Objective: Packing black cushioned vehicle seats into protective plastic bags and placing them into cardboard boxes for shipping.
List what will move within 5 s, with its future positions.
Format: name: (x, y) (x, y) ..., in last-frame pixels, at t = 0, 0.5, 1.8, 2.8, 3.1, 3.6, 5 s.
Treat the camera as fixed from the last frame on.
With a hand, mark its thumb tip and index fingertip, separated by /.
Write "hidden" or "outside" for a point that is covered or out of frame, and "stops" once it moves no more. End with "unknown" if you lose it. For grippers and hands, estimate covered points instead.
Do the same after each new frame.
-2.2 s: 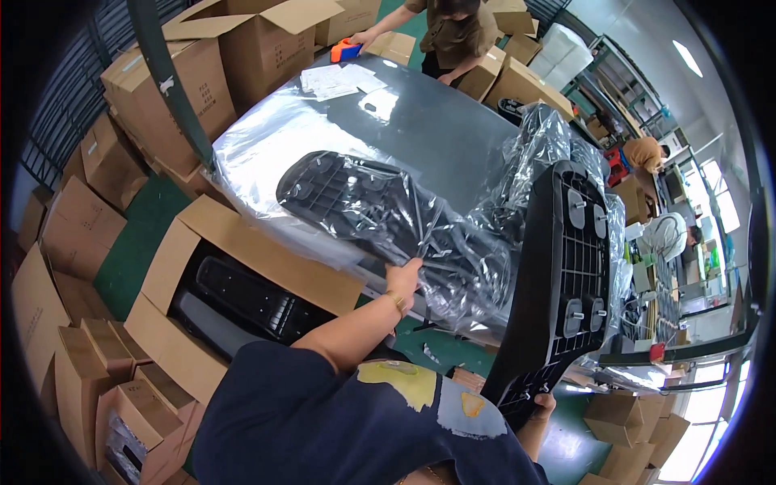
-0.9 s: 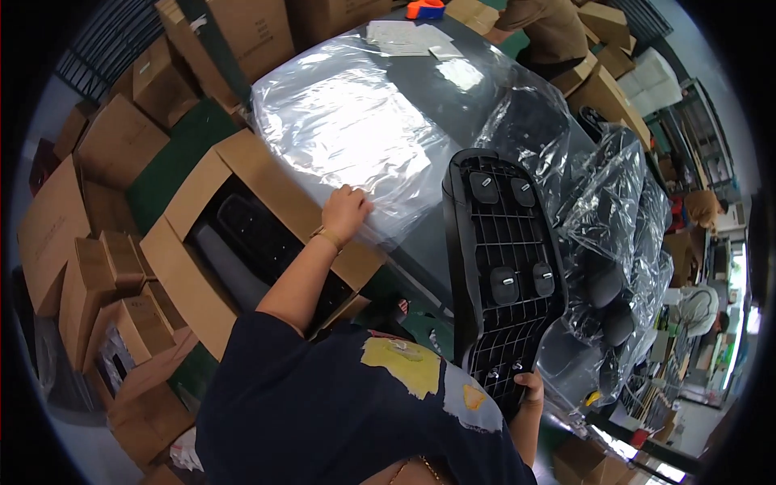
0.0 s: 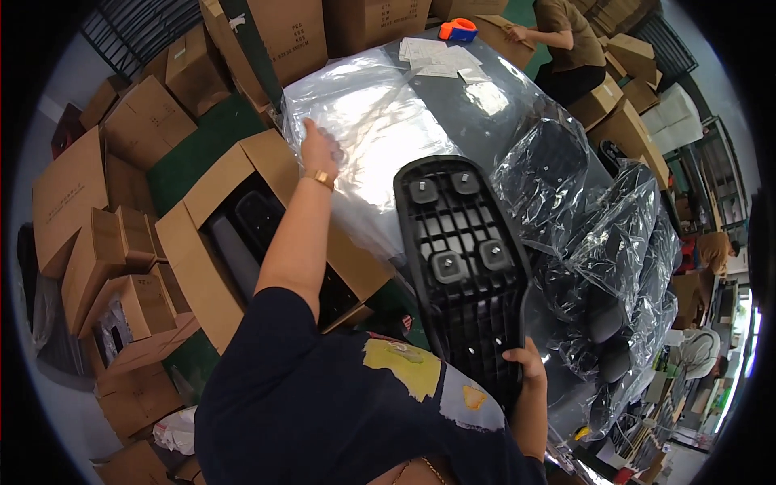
black cushioned vehicle seat: (467, 281) (448, 241) (454, 179) (454, 179) (454, 179) (447, 197) outside
clear plastic bag: (364, 145) (327, 145) (338, 175) (423, 104) (442, 107) (458, 145) outside
left hand: (317, 121)/(331, 131) (304, 154)/(306, 141) (281, 207)/(277, 218) (385, 136)/(375, 125) (402, 135)/(402, 119) (422, 230)/(438, 218) outside
right hand: (511, 354)/(497, 333) (486, 246)/(495, 226) (397, 128)/(396, 138) (447, 113)/(452, 121) (494, 134)/(486, 142) (462, 322)/(459, 321) (483, 244)/(508, 215)

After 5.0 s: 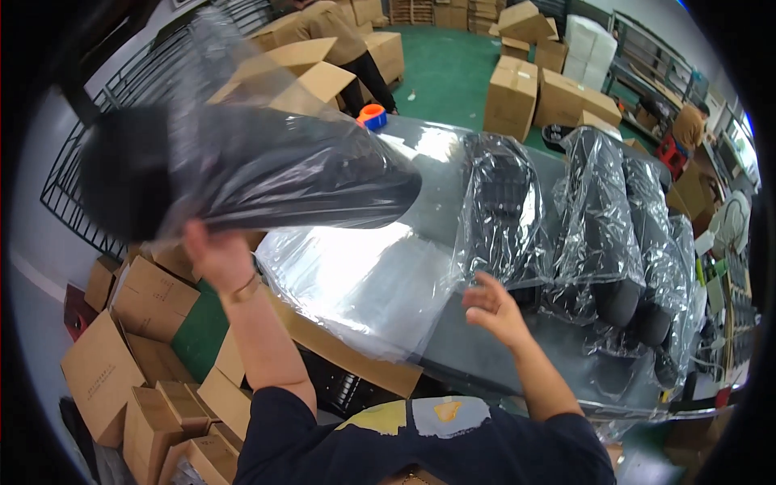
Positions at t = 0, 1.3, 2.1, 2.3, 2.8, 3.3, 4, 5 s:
black cushioned vehicle seat: (249, 170) (520, 243) stops
clear plastic bag: (279, 152) (520, 245) stops
black cushioned vehicle seat: hidden (298, 414) (310, 410) (309, 409) (303, 411) (298, 384) (359, 402) (483, 354)
clear plastic bag: (358, 279) (358, 279) (358, 279) (358, 279) (358, 279) (358, 279) (358, 279) (344, 267)
left hand: (185, 223)/(184, 190) (340, 434)/(340, 436) (327, 418)/(320, 436) (325, 411)/(303, 426) (308, 411)/(297, 416) (323, 424)/(313, 419) (378, 441)/(377, 440) (408, 302)/(403, 303)
right hand: (468, 314)/(479, 275) (493, 368)/(482, 374) (454, 408)/(452, 407) (461, 415)/(460, 412) (470, 425)/(471, 422) (420, 352)/(409, 340) (464, 381)/(458, 371) (536, 386)/(523, 364)

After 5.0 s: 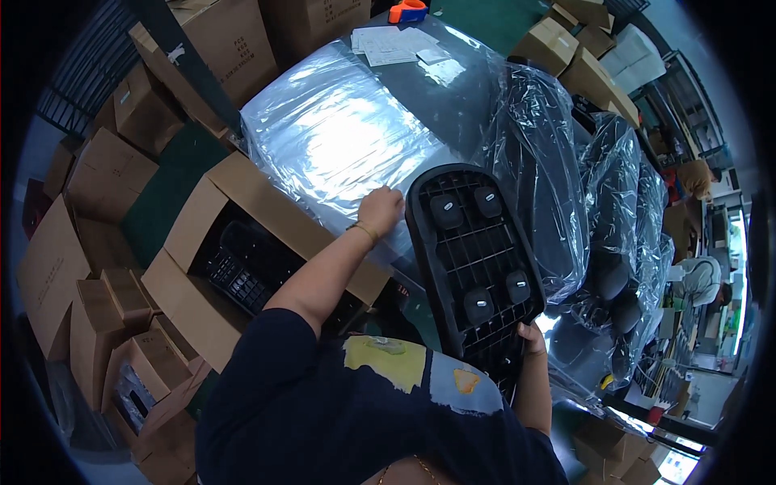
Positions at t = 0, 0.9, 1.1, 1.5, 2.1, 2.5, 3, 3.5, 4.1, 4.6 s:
black cushioned vehicle seat: (479, 279) (445, 263) (441, 262) (418, 251) (424, 220) (409, 193) (416, 207) (403, 198) stops
clear plastic bag: (339, 145) (322, 136) (322, 128) (319, 126) (322, 128) (300, 128) (281, 56) (329, 90) (346, 130) (328, 103)
left hand: (402, 202)/(395, 201) (381, 192)/(376, 187) (356, 151)/(361, 152) (322, 141)/(326, 136) (305, 140)/(315, 148) (350, 159)/(358, 161) (221, 34)/(231, 35) (334, 103)/(320, 104) (249, 192)/(247, 189) (310, 120)/(310, 119)
right hand: (520, 328)/(506, 301) (493, 302)/(480, 276) (490, 297)/(477, 270) (468, 273)/(459, 250) (466, 237)/(460, 223) (464, 219)/(454, 197) (452, 210)/(449, 204) (389, 156)/(408, 104) (422, 73)/(423, 82) (367, 77)/(365, 78)

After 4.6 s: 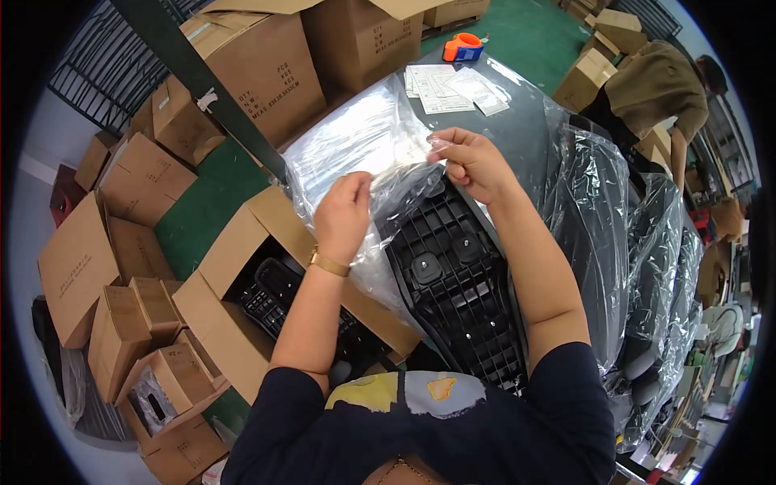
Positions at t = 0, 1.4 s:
clear plastic bag: (388, 164) (399, 136)
right hand: (434, 144)/(432, 143) (455, 159)/(459, 158)

